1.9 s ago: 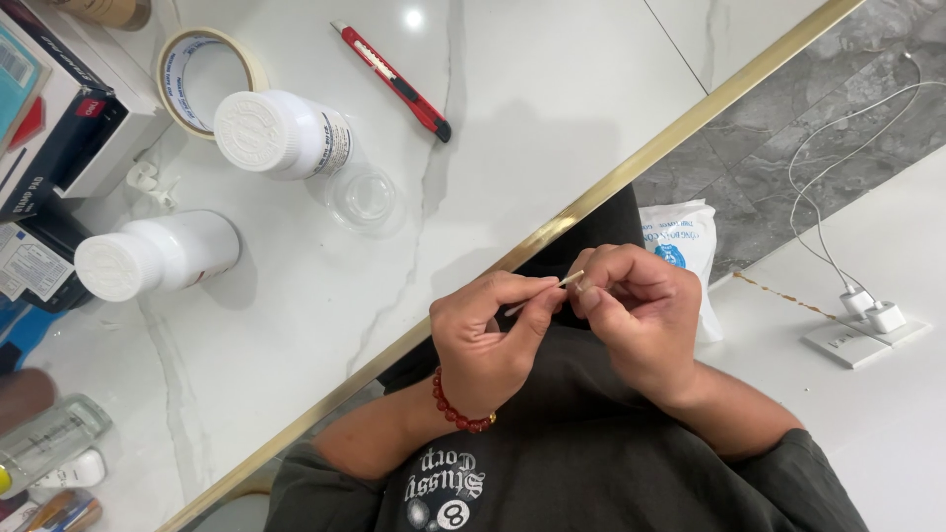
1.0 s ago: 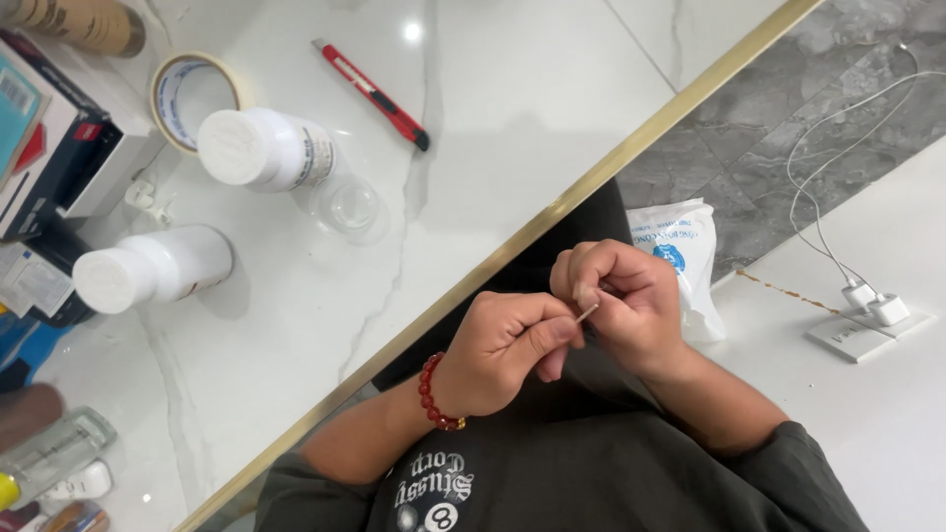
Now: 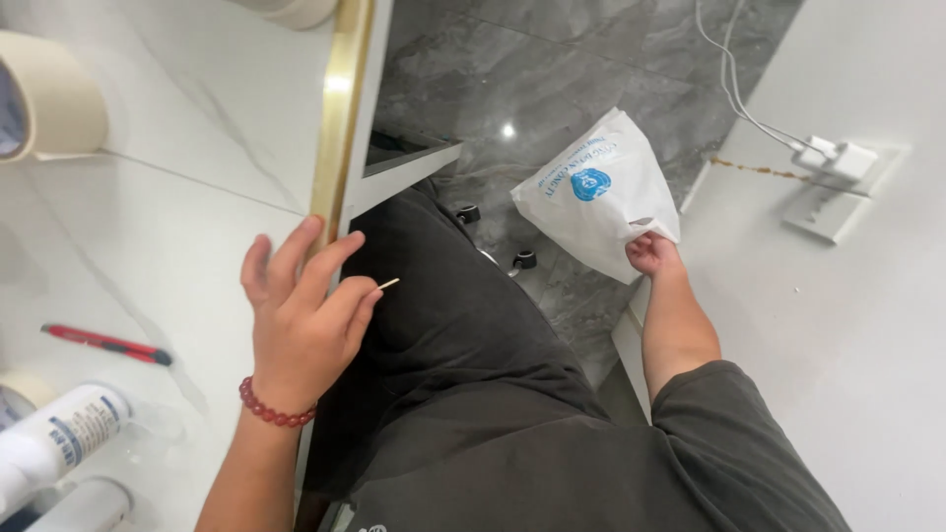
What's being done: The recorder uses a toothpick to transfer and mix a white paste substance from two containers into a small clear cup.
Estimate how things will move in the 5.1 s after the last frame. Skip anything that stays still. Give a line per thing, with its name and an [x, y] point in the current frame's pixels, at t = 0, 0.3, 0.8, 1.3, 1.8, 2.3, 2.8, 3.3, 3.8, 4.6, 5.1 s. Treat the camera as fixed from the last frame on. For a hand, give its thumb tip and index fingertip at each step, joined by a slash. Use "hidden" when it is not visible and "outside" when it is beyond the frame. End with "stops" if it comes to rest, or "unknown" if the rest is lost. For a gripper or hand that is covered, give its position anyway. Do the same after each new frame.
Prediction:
wooden cotton swab stick: [384, 285] [400, 304] [203, 472] outside outside outside stops
white plastic bottle with blue label: [62, 434] [62, 434] [62, 434] [62, 434] [62, 434] outside outside outside outside outside outside
white screw cap: [7, 470] [7, 470] [7, 470] [7, 470] [7, 470] outside outside outside [35, 491] outside outside
small clear plastic cup: [152, 439] [152, 439] [152, 439] [152, 439] [206, 342] [253, 292] stops
white plastic bag with blue logo: [599, 195] [592, 198] [557, 140] [351, 325] stops
left hand: [375, 282]/[363, 295] [390, 305]/[379, 311] [224, 464]/[207, 469] outside outside outside outside outside outside outside outside
right hand: [651, 214]/[646, 213] [607, 189]/[614, 193] [573, 129]/[580, 131] [120, 308]/[98, 295] [157, 453]/[79, 436] outside outside outside outside outside outside

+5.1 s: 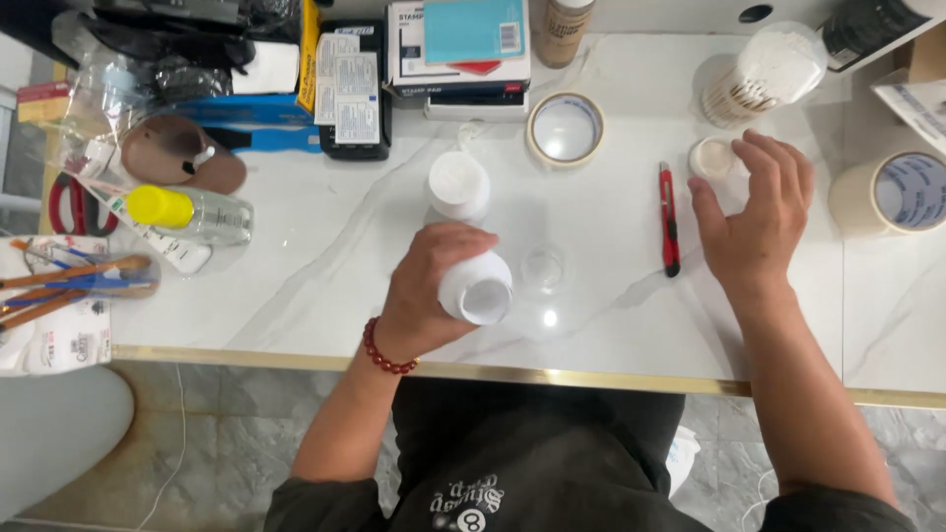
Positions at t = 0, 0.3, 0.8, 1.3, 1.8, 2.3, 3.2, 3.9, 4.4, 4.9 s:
wooden cotton swab stick: [413, 255] [413, 255] [564, 224] [720, 192] outside outside outside [783, 278] [727, 282] [705, 275]
white plastic bottle with blue label: [475, 287] [375, 286] [360, 318] [556, 323] [576, 284] [568, 293] [588, 297] [570, 269] [562, 245] [551, 248]
left hand: [506, 313]/[485, 258] [425, 302]/[354, 253] [408, 326]/[327, 289] [591, 364]/[570, 292] [627, 334]/[623, 256] [616, 350]/[622, 267] [622, 347]/[652, 280] [581, 292]/[626, 236] [576, 247]/[633, 242] [562, 254]/[616, 232]
right hand: [689, 190]/[727, 157] [458, 294]/[435, 270] [438, 287]/[432, 277] [717, 191]/[718, 185] outside/[938, 277] outside outside [787, 267]/[769, 273] [712, 283]/[708, 278] [687, 282]/[684, 275]

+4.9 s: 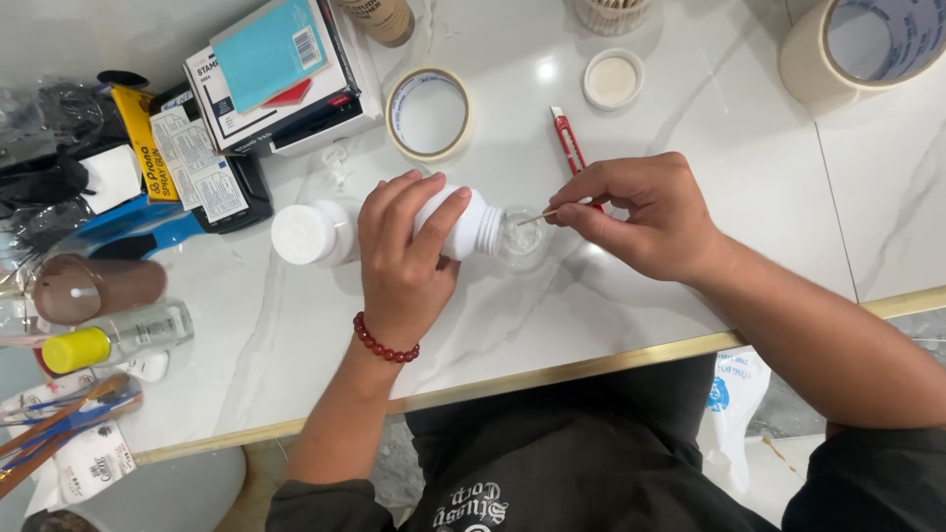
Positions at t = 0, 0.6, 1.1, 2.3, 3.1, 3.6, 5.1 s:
wooden cotton swab stick: [554, 211] [521, 228] [528, 228] stops
left hand: [448, 229]/[466, 195] [458, 236]/[475, 201] [453, 230]/[475, 203] [465, 222]/[486, 216] [462, 214]/[481, 212] [466, 216]/[482, 213] [460, 216]/[474, 218]
right hand: [564, 215]/[559, 208] [533, 234]/[531, 222] [536, 230]/[536, 222] [541, 232]/[537, 221] [544, 220]/[545, 222] [547, 218]/[550, 219] [553, 214]/[551, 214]

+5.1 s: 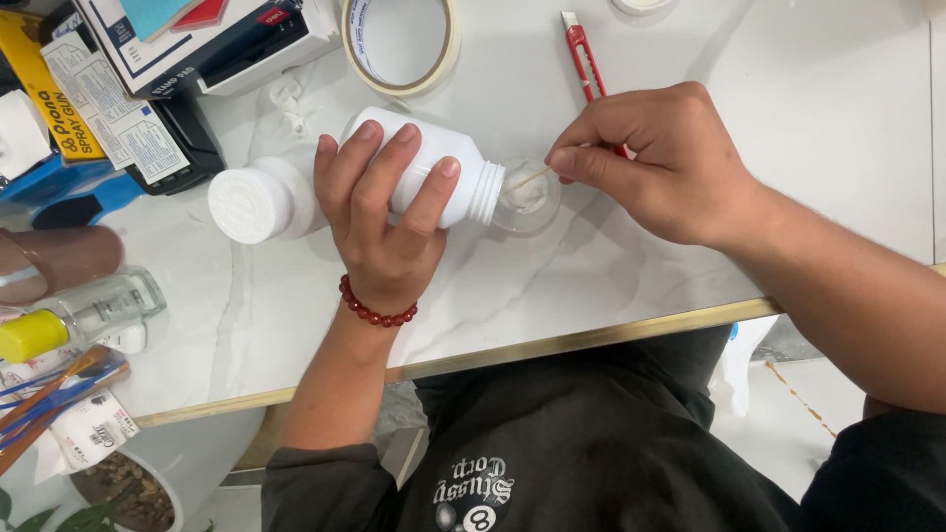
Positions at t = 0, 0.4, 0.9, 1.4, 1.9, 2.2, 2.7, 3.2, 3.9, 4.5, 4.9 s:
wooden cotton swab stick: [535, 176] [535, 189] [537, 181] [555, 159] [560, 164] [562, 168] [564, 173] [561, 176] [560, 178] [567, 179] [576, 175]
white plastic bottle with blue label: [423, 168] [434, 185] [404, 175] stops
small clear plastic cup: [526, 198] [526, 198] [526, 198] [550, 197] [554, 194] [552, 193] [553, 202] [549, 201] [551, 196] [546, 193] [558, 196]
left hand: [445, 159]/[460, 168] [479, 195]/[405, 145] [497, 268]/[398, 243] [544, 210]/[522, 154] [541, 198]/[552, 159] [535, 199]/[548, 161] [530, 202]/[551, 160] [534, 204]/[543, 169] [529, 207]/[539, 168] [553, 213]/[515, 147] [572, 232]/[519, 153]
right hand: [562, 159]/[559, 158] [554, 175]/[569, 172] [550, 175]/[566, 174] [567, 161]/[568, 152] [586, 166]/[588, 159] [584, 169]/[590, 165] [581, 174]/[591, 169] [580, 177]/[590, 172] [578, 181]/[591, 175] [582, 175]/[600, 174] [591, 164]/[616, 163]

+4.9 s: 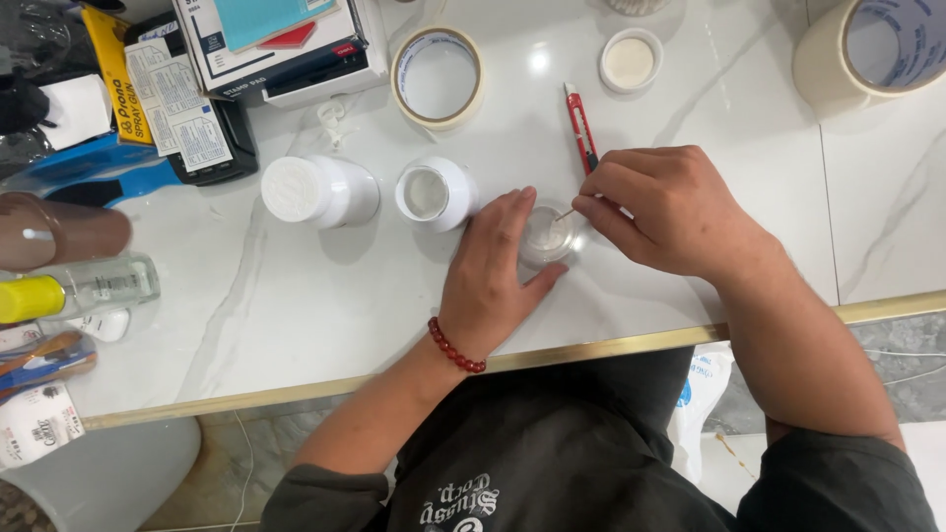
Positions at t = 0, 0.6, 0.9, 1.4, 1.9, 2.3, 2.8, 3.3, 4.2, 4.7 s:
wooden cotton swab stick: [569, 213] [579, 216] [587, 215] [602, 206] [572, 213] [571, 209] [575, 210] [579, 211] [588, 214] [587, 217]
white plastic bottle with blue label: [435, 194] [443, 198] [458, 229] [467, 204] [498, 192] [507, 195] [515, 188] [518, 189] [525, 194] [525, 193]
left hand: [560, 265]/[528, 187] [491, 234]/[420, 163] [495, 240]/[442, 185] [476, 226]/[463, 169] [479, 193]/[527, 171] [487, 206]/[533, 178] [503, 193]/[532, 174] [496, 187]/[541, 186] [496, 190]/[549, 184] [495, 193]/[550, 189]
right hand: [581, 205]/[601, 205] [604, 191]/[617, 201] [603, 195]/[618, 205] [615, 185]/[626, 196] [589, 216]/[598, 207] [582, 219]/[586, 208] [581, 216]/[588, 207] [586, 218]/[590, 211] [602, 216]/[606, 214] [602, 211]/[608, 211]

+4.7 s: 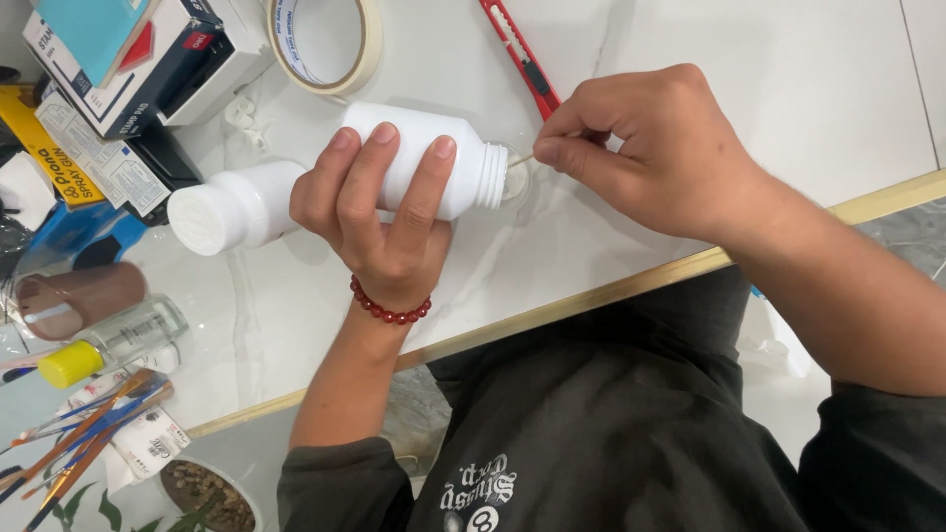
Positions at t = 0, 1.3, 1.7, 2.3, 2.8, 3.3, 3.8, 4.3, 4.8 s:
wooden cotton swab stick: [526, 158] hidden [513, 166] [516, 160] [520, 166] [548, 166] [556, 155] [552, 146] [554, 135]
white plastic bottle with blue label: [423, 163] [405, 162] [407, 162] [405, 163] [408, 161] [386, 206] [321, 283] [310, 284] [374, 179]
left hand: [415, 158]/[453, 147] [434, 148]/[428, 158] [418, 141]/[436, 156] [411, 145]/[437, 155] [402, 148]/[432, 142] [443, 211]/[327, 174] [371, 276]/[270, 272] [354, 279]/[267, 277] [437, 187]/[308, 146]
right hand: [541, 146]/[553, 141] [524, 174]/[523, 163] [535, 171]/[535, 160] [541, 165]/[537, 153] [548, 165]/[544, 155] [582, 165]/[577, 160] [581, 155]/[585, 158] [581, 138]/[578, 134] [576, 135]/[575, 129]

